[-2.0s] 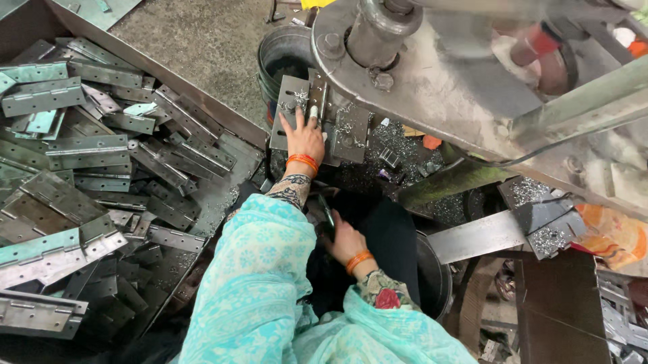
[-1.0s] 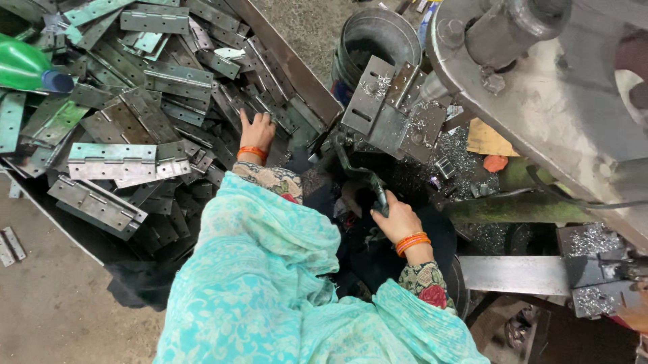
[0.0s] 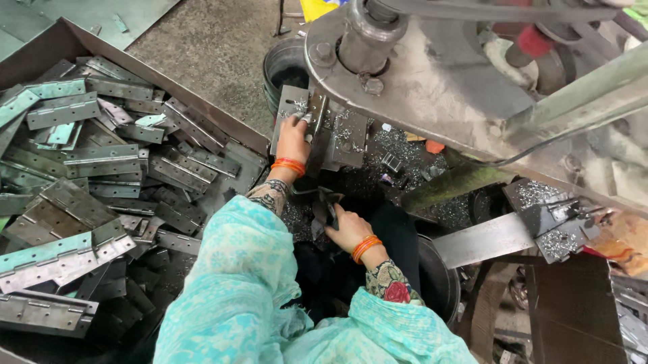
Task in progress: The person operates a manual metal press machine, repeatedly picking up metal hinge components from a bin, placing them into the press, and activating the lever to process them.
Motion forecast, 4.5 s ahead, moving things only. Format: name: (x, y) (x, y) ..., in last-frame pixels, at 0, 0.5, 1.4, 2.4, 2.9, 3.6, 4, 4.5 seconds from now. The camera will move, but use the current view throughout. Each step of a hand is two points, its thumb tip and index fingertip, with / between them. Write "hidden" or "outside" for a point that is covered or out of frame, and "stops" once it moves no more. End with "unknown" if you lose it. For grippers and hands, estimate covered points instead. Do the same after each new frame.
dark bent press lever: (330, 208) (331, 207) (332, 210) (328, 219) (328, 224) (323, 216) (326, 215) (328, 212)
steel butt hinge: (315, 121) (317, 116) (316, 113) (314, 120) (319, 113) (312, 99) (317, 101) (313, 149)
left hand: (304, 134)/(306, 123) (321, 164)/(318, 148) (316, 149)/(314, 146) (317, 147)/(313, 141) (323, 138)/(321, 132) (316, 126)/(311, 117) (316, 125)/(314, 115) (310, 175)/(307, 164)
right hand: (328, 228)/(337, 201) (328, 226)/(338, 199) (329, 228)/(337, 210) (325, 237)/(335, 214) (323, 242)/(334, 215) (321, 240)/(331, 211) (325, 234)/(334, 211) (326, 232)/(335, 209)

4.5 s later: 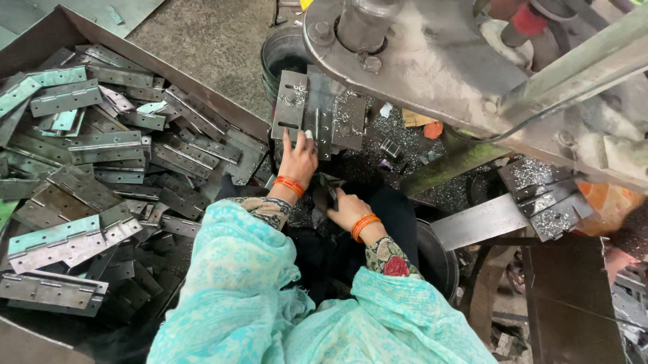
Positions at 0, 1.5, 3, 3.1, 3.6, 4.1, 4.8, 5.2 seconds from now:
dark bent press lever: (331, 194) (333, 174) (334, 189) (335, 194) (335, 191) (334, 197) (334, 198) (336, 191)
steel butt hinge: (318, 129) (320, 123) (319, 100) (322, 98) stops
left hand: (314, 157)/(310, 147) (325, 153)/(318, 133) (318, 125)/(317, 121) (320, 123)/(319, 118) (318, 128)/(318, 124) stops
right hand: (330, 212)/(338, 192) (332, 174)/(336, 149) (333, 204)/(340, 185) (332, 210)/(338, 187) (331, 207)/(339, 183) (332, 216)/(339, 194) (333, 218)/(341, 193) (334, 207)/(341, 183)

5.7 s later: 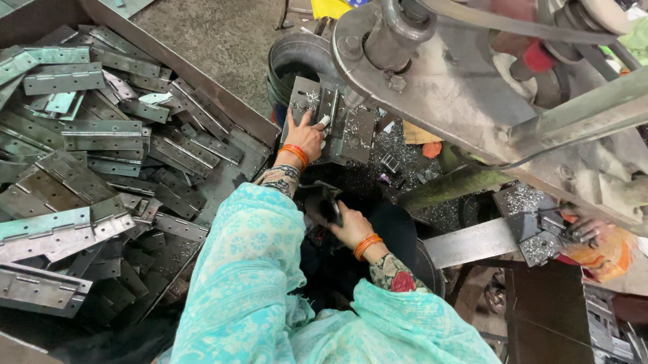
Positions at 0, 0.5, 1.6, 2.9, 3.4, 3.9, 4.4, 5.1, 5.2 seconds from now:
steel butt hinge: (184, 152) (184, 152) (184, 152) (184, 152) (184, 152) (180, 156) (309, 139) (325, 125) (326, 119)
left hand: (317, 144)/(320, 139) (323, 146)/(323, 140) (321, 148)/(324, 141) (317, 132)/(315, 120) (214, 176)/(212, 166) (214, 162)/(214, 159) (291, 159)/(305, 146) (320, 160)/(326, 154) (320, 160)/(325, 154)

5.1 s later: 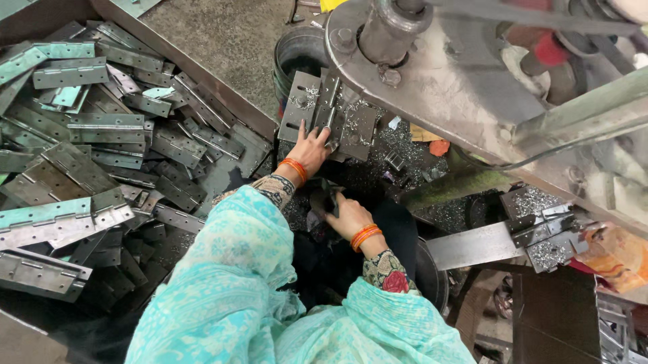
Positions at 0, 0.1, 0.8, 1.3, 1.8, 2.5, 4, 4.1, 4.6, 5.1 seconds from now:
dark bent press lever: (331, 199) (332, 200) (331, 195) (329, 201) (322, 212) (318, 213) (327, 197) (330, 197) (329, 194) (332, 200)
steel butt hinge: (326, 116) (327, 110) (328, 106) (327, 113) (329, 114) (327, 105) (322, 131) (323, 128) (325, 139) (346, 124)
left hand: (322, 152)/(329, 147) (322, 152)/(327, 147) (324, 142)/(319, 137) (325, 137)/(321, 130) (327, 139)/(321, 131) (326, 132)/(326, 124) (317, 162)/(311, 155) (317, 160)/(313, 150) (313, 149)/(313, 139) (319, 127)/(312, 116)
right hand: (327, 216)/(338, 194) (327, 219)/(338, 193) (332, 215)/(341, 198) (327, 220)/(339, 195) (320, 234)/(334, 211) (319, 233)/(331, 210) (327, 215)/(337, 194) (327, 215)/(337, 195) (331, 207)/(340, 196) (370, 141)/(378, 133)

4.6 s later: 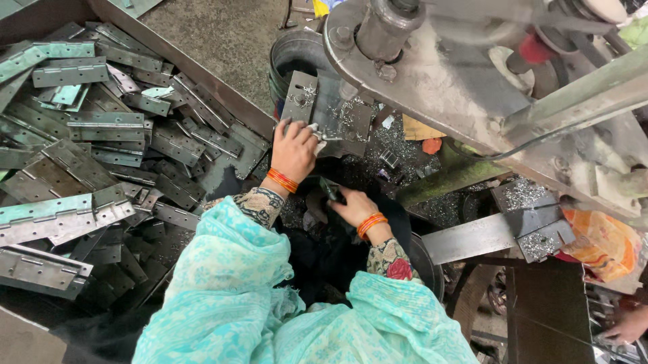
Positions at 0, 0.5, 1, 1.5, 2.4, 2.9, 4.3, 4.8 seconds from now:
dark bent press lever: (331, 190) (334, 196) (334, 196) (337, 213) (335, 202) (328, 205) (327, 207) (327, 201)
steel butt hinge: (326, 136) (347, 124) (324, 132) (329, 132) (328, 113) (328, 105) (330, 95) (327, 98)
left hand: (313, 148)/(313, 138) (318, 126)/(310, 116) (319, 167)/(316, 149) (322, 159)/(320, 148) (323, 138)/(319, 134) (322, 134)/(320, 129) (331, 125)/(324, 117) (326, 132)/(321, 127)
right hand: (331, 205)/(339, 194) (367, 139)/(375, 131) (332, 179)/(333, 156) (326, 236)/(338, 213) (329, 226)/(339, 201) (323, 227)/(334, 204) (328, 227)/(337, 206) (331, 217)/(341, 190)

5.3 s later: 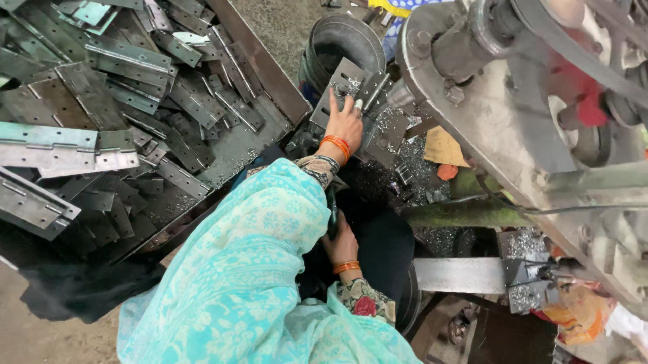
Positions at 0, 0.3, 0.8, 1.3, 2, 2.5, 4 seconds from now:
dark bent press lever: (333, 214) (337, 212) (339, 200) (338, 203) (342, 205) (337, 208) (334, 223)
steel butt hinge: (375, 93) (375, 95) (365, 107) (365, 107) hidden hidden hidden
steel butt hinge: (197, 101) (197, 101) (190, 114) (200, 112) (354, 130) (362, 124) (367, 112)
left hand: (357, 128)/(353, 122) (359, 131)/(358, 121) (223, 129)/(196, 117) (209, 123)/(185, 121) (331, 172)/(337, 155) (342, 161)/(344, 153) (354, 136)/(354, 130)
right hand: (322, 231)/(341, 207) (327, 230)/(342, 205) (336, 222)/(349, 199) (331, 221)/(344, 199) (334, 223)/(349, 200) (332, 224)/(346, 206) (323, 237)/(343, 213)

